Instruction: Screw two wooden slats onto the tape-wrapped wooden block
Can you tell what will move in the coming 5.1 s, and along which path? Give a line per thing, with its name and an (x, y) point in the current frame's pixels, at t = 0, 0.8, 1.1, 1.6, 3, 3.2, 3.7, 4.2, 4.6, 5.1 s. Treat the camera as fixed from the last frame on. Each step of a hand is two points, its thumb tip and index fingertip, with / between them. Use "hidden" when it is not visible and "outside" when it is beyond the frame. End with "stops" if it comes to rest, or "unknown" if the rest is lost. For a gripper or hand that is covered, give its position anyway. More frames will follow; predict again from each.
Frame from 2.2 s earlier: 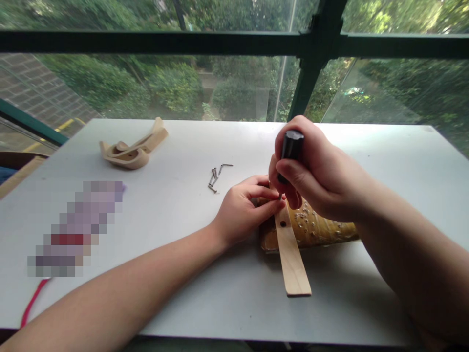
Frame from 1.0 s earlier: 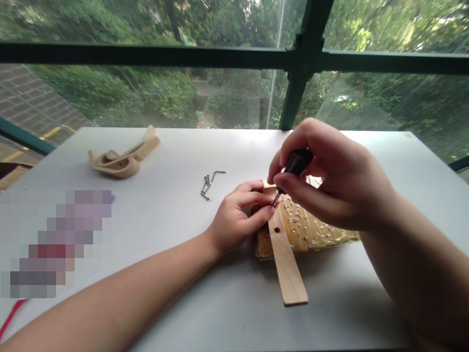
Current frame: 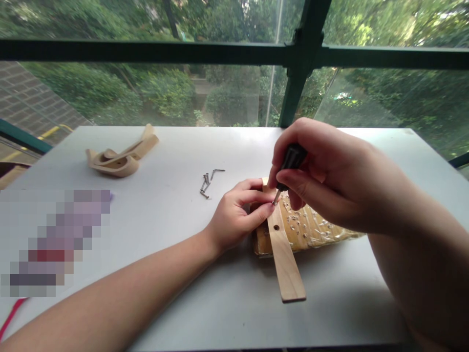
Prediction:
black-handled screwdriver: (289, 167) (297, 164) (294, 165) (294, 165) (290, 165) (291, 165) (296, 168) (294, 170) (288, 169) (298, 178)
left hand: (273, 207)/(277, 204) (273, 207)/(276, 205) (273, 207)/(276, 204) (273, 208)/(276, 205) (277, 219)/(275, 197) (277, 218)/(276, 197) (278, 218)/(278, 194) (277, 215)/(276, 197) stops
right hand: (285, 180)/(278, 170) (272, 167)/(285, 165) (276, 177)/(274, 164) (287, 178)/(283, 164) (289, 187)/(275, 158) (285, 187)/(282, 167) (278, 186)/(286, 170) (276, 192)/(279, 178) (277, 193)/(274, 179) (276, 193)/(301, 186)

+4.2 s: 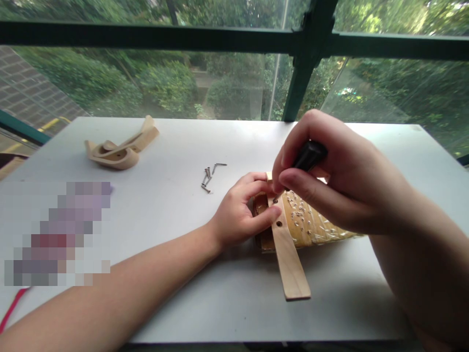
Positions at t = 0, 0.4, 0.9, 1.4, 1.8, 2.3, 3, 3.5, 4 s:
right hand: (282, 186)/(286, 171) (283, 187)/(281, 172) (281, 188)/(309, 179) (277, 178)/(276, 147) (286, 180)/(283, 168) (283, 186)/(287, 174) (279, 187)/(286, 176) (268, 188)/(289, 173) (267, 168)/(300, 168)

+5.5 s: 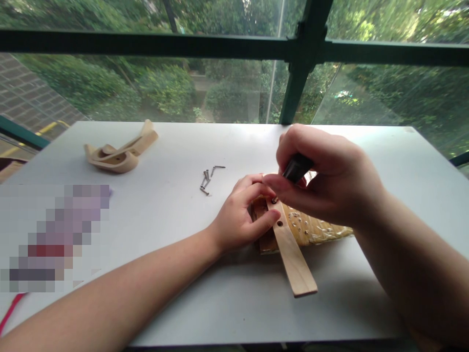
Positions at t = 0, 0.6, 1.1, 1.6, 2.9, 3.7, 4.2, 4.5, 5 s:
black-handled screwdriver: (295, 170) (290, 160) (293, 160) (296, 160) (287, 161) (288, 166) (284, 158) (288, 154) (290, 151)
right hand: (275, 180)/(293, 180) (281, 172)/(277, 167) (284, 177)/(284, 167) (264, 171)/(296, 168) (289, 185)/(269, 150) (269, 187)/(284, 174) (268, 168)/(280, 166) (269, 166)/(265, 140) (267, 157)/(281, 153)

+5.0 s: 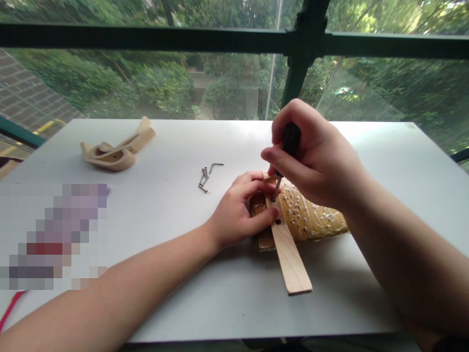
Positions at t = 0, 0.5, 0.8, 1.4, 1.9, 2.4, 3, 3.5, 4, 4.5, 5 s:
black-handled screwdriver: (288, 147) (289, 150) (290, 150) (284, 155) (285, 153) (284, 160) (289, 158) (286, 158) (286, 158) (292, 154) (288, 159)
left hand: (277, 211)/(277, 197) (277, 209)/(277, 196) (277, 209)/(278, 195) (273, 200)/(276, 196) (273, 202)/(276, 196) (272, 203)/(273, 196) (274, 201)/(273, 198) (273, 200)/(272, 199) (273, 199)/(271, 198) (273, 207)/(273, 193) (273, 205)/(274, 190)
right hand: (265, 153)/(279, 148) (266, 161)/(279, 151) (267, 160)/(279, 151) (268, 160)/(277, 156) (278, 174)/(267, 138) (278, 181)/(270, 155) (281, 182)/(272, 153) (280, 181)/(272, 158) (275, 178)/(274, 157) (278, 177)/(282, 154) (272, 186)/(276, 161)

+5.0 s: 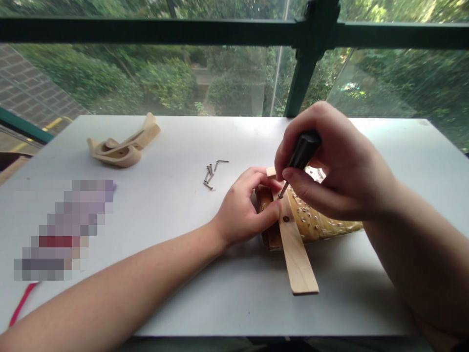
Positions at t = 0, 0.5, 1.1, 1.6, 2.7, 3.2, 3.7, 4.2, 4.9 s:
black-handled screwdriver: (300, 155) (299, 154) (299, 158) (295, 163) (301, 164) (304, 164) (303, 158) (303, 152) (309, 157)
wooden slat with holes: (292, 239) (302, 238) (298, 239) stops
right hand: (282, 183)/(288, 157) (285, 179)/(288, 154) (285, 185)/(285, 161) (278, 182)/(299, 168) (300, 180)/(271, 155) (281, 177)/(304, 171) (279, 168)/(280, 168) (302, 170)/(286, 155) (286, 165)/(305, 167)

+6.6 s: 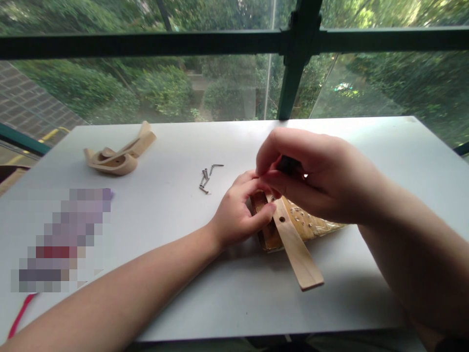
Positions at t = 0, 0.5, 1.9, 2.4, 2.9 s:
black-handled screwdriver: (288, 167) (288, 156) (293, 166) (292, 160) hidden
right hand: (274, 178)/(273, 180) (289, 173)/(273, 162) (292, 184)/(279, 171) (282, 175)/(284, 164) unknown

